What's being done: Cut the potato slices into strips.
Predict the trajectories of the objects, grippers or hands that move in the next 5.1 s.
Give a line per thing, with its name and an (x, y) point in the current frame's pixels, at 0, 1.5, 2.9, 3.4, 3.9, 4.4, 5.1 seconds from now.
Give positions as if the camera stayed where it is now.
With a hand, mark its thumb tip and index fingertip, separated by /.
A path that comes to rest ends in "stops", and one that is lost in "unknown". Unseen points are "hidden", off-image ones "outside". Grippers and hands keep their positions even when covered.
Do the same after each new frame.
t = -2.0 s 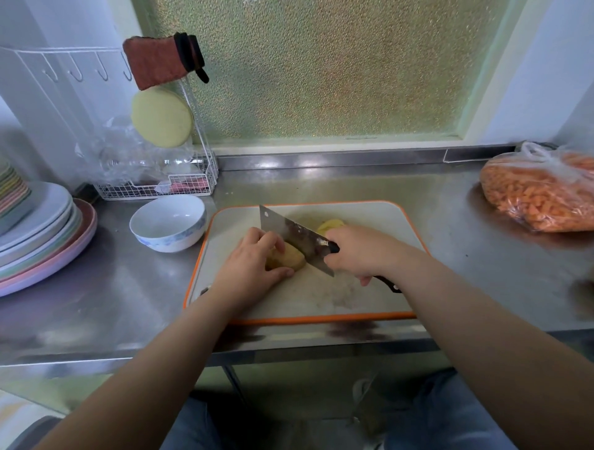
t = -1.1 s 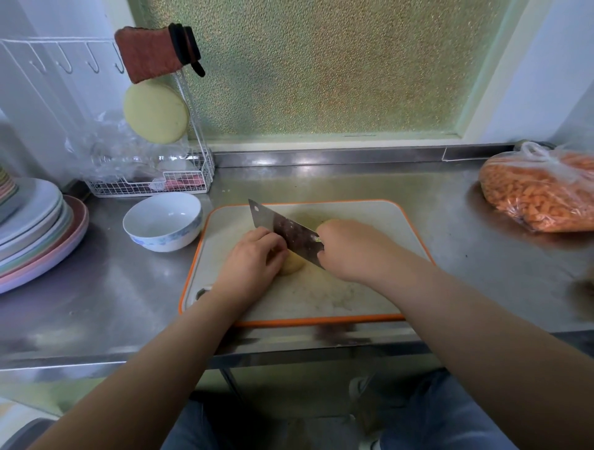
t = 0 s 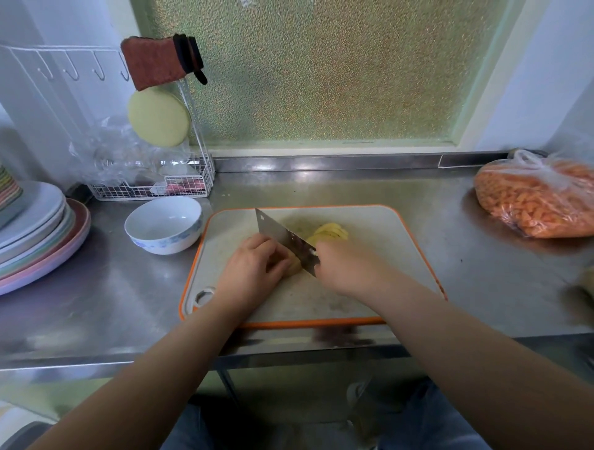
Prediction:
steel cleaver with black handle: (292, 244) (287, 241) (282, 241) (286, 237) (282, 241) (281, 247) (291, 243)
left hand: (287, 261)/(285, 258) (282, 258)/(282, 258) (279, 260)/(280, 259) (279, 259)/(274, 263) stops

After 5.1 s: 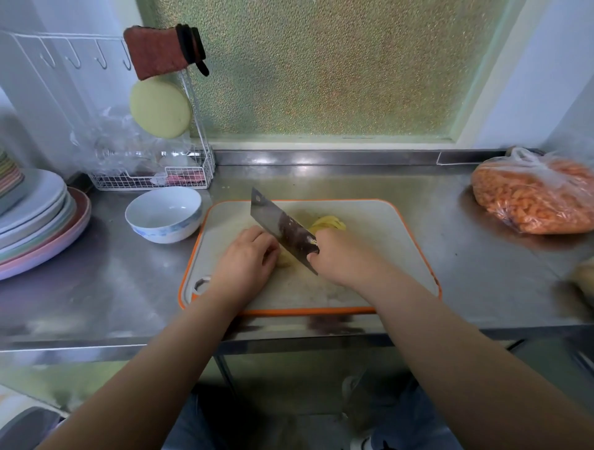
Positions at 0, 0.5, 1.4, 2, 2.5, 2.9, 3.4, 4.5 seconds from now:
steel cleaver with black handle: (290, 234) (285, 236) (284, 241) (284, 237) (282, 237) (284, 240) (289, 253) (275, 243)
left hand: (275, 250)/(273, 252) (272, 252)/(273, 253) (275, 253)/(276, 254) (272, 255)/(271, 256) (272, 256)/(271, 257) (275, 257)/(275, 256) (294, 236)/(294, 217) (285, 238)/(287, 239)
right hand: (309, 251)/(318, 244) (306, 252)/(311, 243) (311, 261)/(317, 269) (306, 259)/(315, 250) (311, 254)/(317, 260) (310, 261)/(320, 271) (307, 271)/(303, 254) (302, 254)/(304, 247)

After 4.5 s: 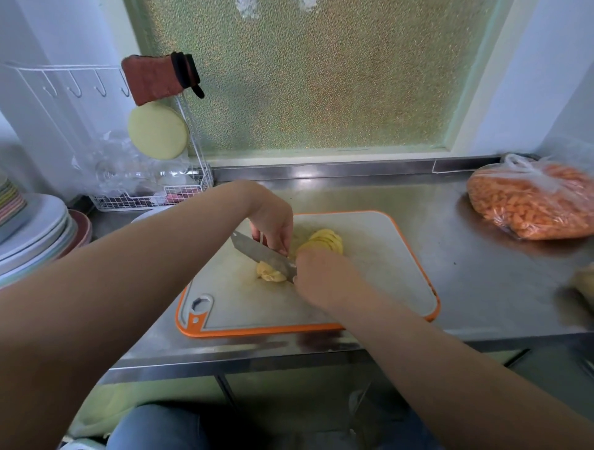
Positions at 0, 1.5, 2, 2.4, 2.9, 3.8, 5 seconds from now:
steel cleaver with black handle: (271, 259) (344, 228) (322, 253) (329, 242) (330, 248) (274, 249) (308, 214)
bunch of yellow potato pieces: (271, 270) (271, 270) (298, 270) (296, 271) (296, 269) (274, 275) (288, 262)
left hand: (282, 253)/(283, 254) (285, 164)/(284, 169) (309, 285)/(305, 261) (306, 275)/(307, 267) (309, 273)/(302, 265) (266, 270)/(268, 269) (277, 271)/(276, 256)
right hand: (299, 268)/(300, 262) (365, 248)/(375, 258) (343, 267)/(353, 270) (353, 257)/(359, 260) (356, 263)/(360, 261) (301, 262)/(305, 263) (328, 228)/(334, 237)

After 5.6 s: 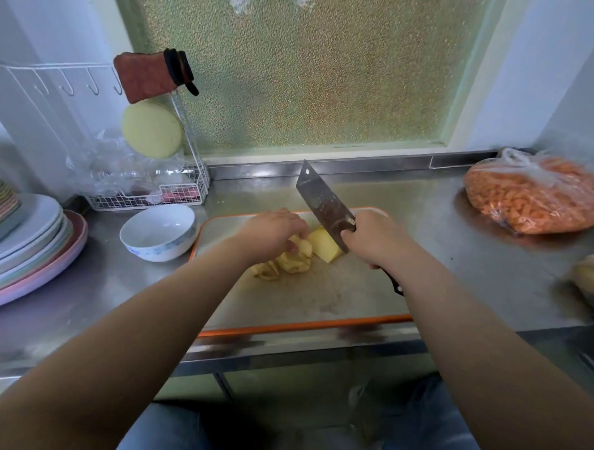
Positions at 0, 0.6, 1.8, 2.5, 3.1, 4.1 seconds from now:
steel cleaver with black handle: (329, 209) (310, 217) (302, 220) (299, 218) (286, 231) (292, 229)
bunch of yellow potato pieces: (290, 259) (286, 259) (294, 256) (283, 259) (277, 266) (280, 263)
left hand: (298, 246)/(305, 234) (262, 253)/(266, 248) (293, 273)/(292, 262) (271, 238)/(272, 239) (266, 264)/(270, 263) (279, 279)/(283, 263)
right hand: (350, 228)/(353, 240) (331, 235)/(336, 247) (324, 235)/(330, 242) (321, 237)/(328, 246) (310, 246)/(317, 252) (313, 245)/(318, 254)

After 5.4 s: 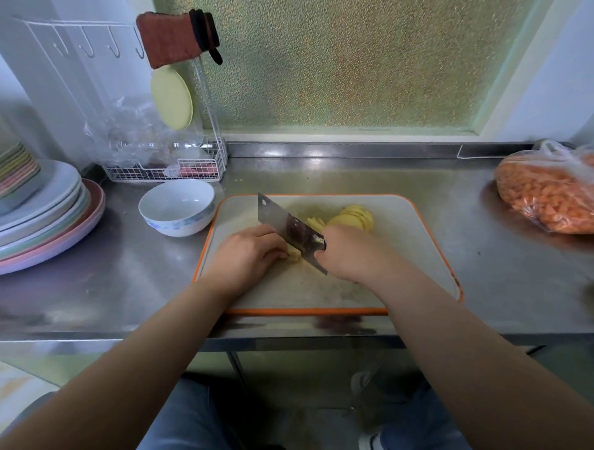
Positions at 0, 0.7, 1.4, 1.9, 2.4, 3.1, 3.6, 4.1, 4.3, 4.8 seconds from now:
steel cleaver with black handle: (297, 235) (293, 230) (288, 230) (288, 230) (286, 232) (286, 232) (287, 231) (293, 221) (296, 222) (295, 259)
right hand: (320, 248)/(325, 252) (314, 242)/(317, 241) (309, 248)/(311, 245) (312, 241)/(317, 241) (309, 244)/(312, 235) (315, 248)/(325, 257) (303, 250)/(317, 263) (314, 241)/(330, 258) (314, 237)/(332, 250) (299, 266)/(319, 240)

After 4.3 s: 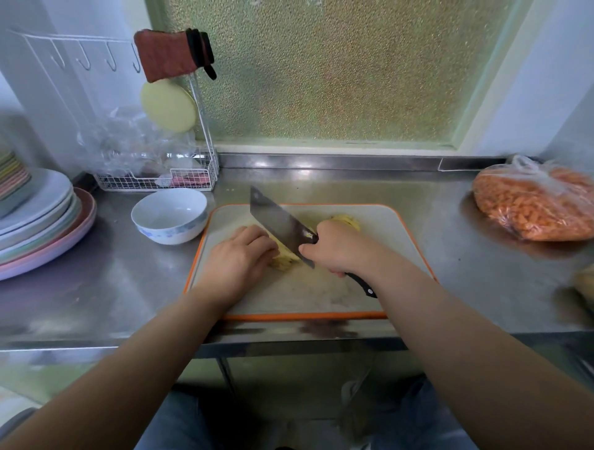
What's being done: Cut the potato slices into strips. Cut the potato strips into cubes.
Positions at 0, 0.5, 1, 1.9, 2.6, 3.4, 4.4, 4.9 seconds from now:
steel cleaver with black handle: (287, 229) (286, 265) (304, 232) (352, 186) (316, 233) (293, 222) (287, 218) (282, 231)
bunch of yellow potato pieces: (283, 258) (288, 253) (288, 253) (310, 246) (285, 240) (276, 246) (272, 251) (277, 257)
left hand: (275, 249)/(273, 249) (277, 252)/(279, 252) (306, 218)/(292, 191) (320, 258)/(314, 237) (300, 235)/(265, 231) (289, 257)/(267, 228) (282, 257)/(270, 243) (276, 259)/(271, 250)
right hand: (304, 243)/(322, 255) (290, 272)/(309, 247) (317, 247)/(329, 238) (366, 208)/(370, 212) (329, 237)/(337, 247) (305, 232)/(318, 242) (306, 237)/(313, 240) (307, 244)/(308, 245)

